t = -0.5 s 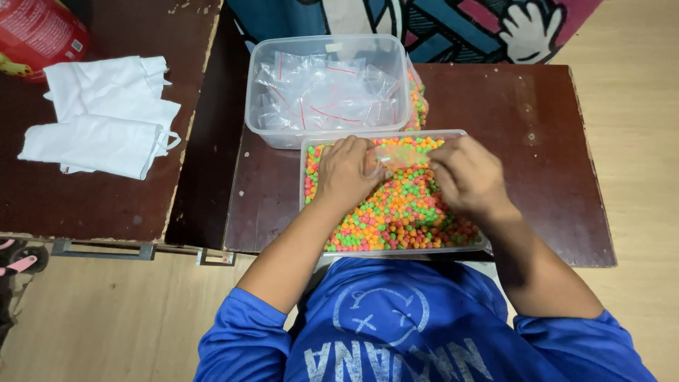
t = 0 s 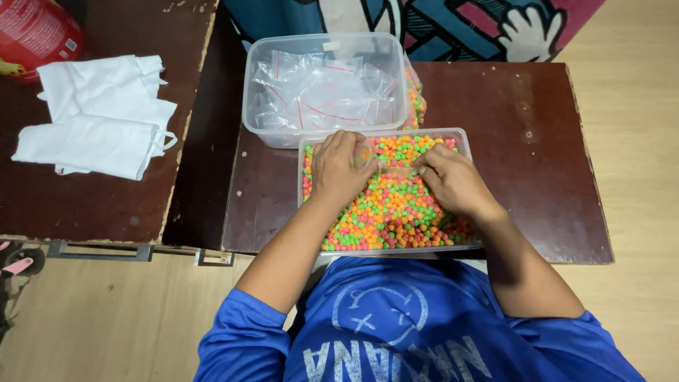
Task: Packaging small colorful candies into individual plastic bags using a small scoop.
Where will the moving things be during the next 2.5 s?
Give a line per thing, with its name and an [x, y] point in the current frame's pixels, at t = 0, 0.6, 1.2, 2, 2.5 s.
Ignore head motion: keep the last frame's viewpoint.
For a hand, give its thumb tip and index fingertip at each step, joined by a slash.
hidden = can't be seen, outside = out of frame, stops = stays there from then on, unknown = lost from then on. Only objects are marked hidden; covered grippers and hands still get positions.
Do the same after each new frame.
small translucent plastic scoop: [399, 171] [411, 171] [397, 167] [403, 186] [416, 207]
small clear plastic bag: [365, 155] [365, 154] [377, 170] [365, 154] [362, 153]
left hand: [379, 165]/[363, 144] [378, 165]/[361, 144] [387, 182]/[375, 159] [381, 167]/[362, 144] [374, 162]/[356, 150]
right hand: [421, 169]/[418, 166] [441, 160]/[433, 159] [425, 168]/[419, 169] [426, 174]/[422, 175] [439, 183]/[431, 190]

